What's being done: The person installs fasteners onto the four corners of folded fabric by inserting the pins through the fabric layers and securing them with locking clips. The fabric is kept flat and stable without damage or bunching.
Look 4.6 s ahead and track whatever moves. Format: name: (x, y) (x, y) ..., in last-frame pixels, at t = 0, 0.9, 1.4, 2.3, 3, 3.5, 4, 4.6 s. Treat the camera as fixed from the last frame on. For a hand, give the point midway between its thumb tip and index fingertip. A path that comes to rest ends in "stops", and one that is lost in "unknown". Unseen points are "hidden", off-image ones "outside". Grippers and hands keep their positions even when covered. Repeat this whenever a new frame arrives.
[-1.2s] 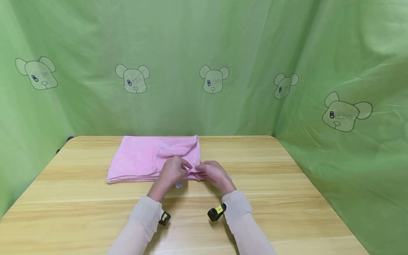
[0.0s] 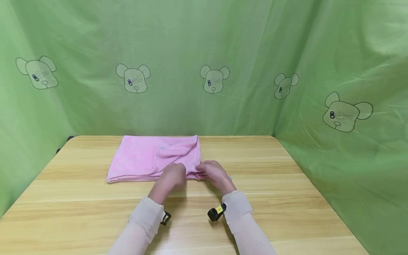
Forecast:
round blue locking clip: hidden (188, 159) (191, 160) (192, 162) (194, 163) (194, 164) (194, 166) (195, 168)
left hand: (190, 181) (201, 158) (202, 158) (204, 161) (202, 161) (203, 161) (204, 163) (204, 165)

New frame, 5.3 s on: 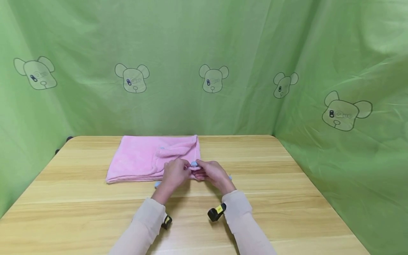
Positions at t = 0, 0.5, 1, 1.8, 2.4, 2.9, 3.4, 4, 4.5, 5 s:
round blue locking clip: (194, 164) (182, 151) (168, 147) stops
left hand: (201, 168) (189, 153) (172, 146) (200, 172) (195, 174) (194, 171) unknown
right hand: (204, 164) (205, 164) (206, 165) (206, 166) (206, 166) (207, 165) (204, 166) (204, 164) (205, 164) (221, 163)

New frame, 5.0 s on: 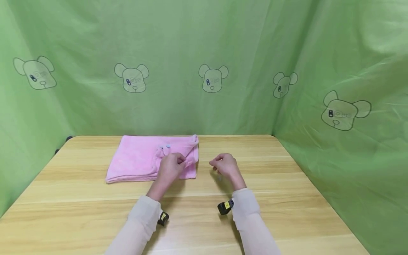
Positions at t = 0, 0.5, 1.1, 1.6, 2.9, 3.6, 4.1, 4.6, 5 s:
blue fastener pin: hidden hidden hidden (200, 173) hidden (191, 170) hidden hidden hidden
right hand: (221, 163) (226, 177) (226, 177) (209, 169) (201, 166) (200, 161) (200, 164) stops

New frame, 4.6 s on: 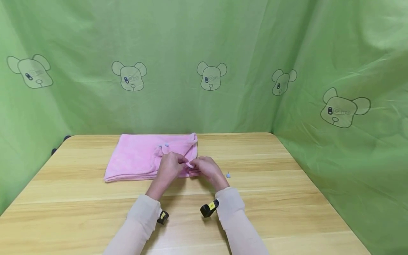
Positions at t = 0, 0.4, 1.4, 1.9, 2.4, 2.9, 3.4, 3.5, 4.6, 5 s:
round blue locking clip: hidden hidden hidden hidden (156, 184) (155, 190) (154, 190) (154, 190) (169, 162) (177, 158)
left hand: (197, 164) (197, 164) (198, 164) (193, 163) (178, 174) (167, 185) (168, 186) (168, 186) (180, 165) (190, 160)

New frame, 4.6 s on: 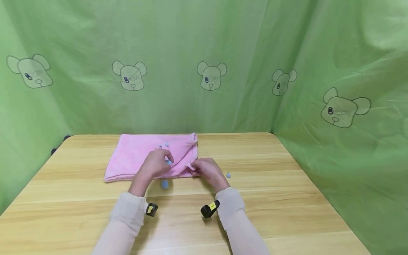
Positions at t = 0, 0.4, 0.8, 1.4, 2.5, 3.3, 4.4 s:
round blue locking clip: (169, 162) (178, 158) (182, 157) (184, 158) (186, 157) (188, 158) (191, 162)
left hand: (180, 165) (191, 160) (194, 158) (196, 158) (198, 157) stops

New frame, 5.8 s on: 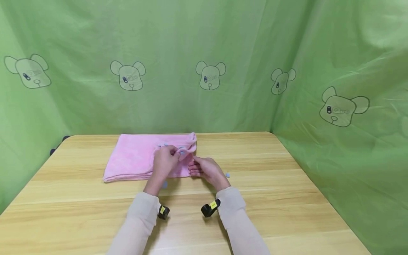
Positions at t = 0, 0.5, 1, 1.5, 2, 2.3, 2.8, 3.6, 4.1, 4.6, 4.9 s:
round blue locking clip: (182, 152) (169, 141) stops
left hand: (190, 152) (176, 143) (170, 141) (185, 145) (195, 171) (193, 174) (190, 171) (195, 167) stops
right hand: (201, 159) (201, 161) (201, 161) (203, 161) (202, 162) (201, 162) (200, 163) (199, 163) (199, 163) (215, 159) (228, 162)

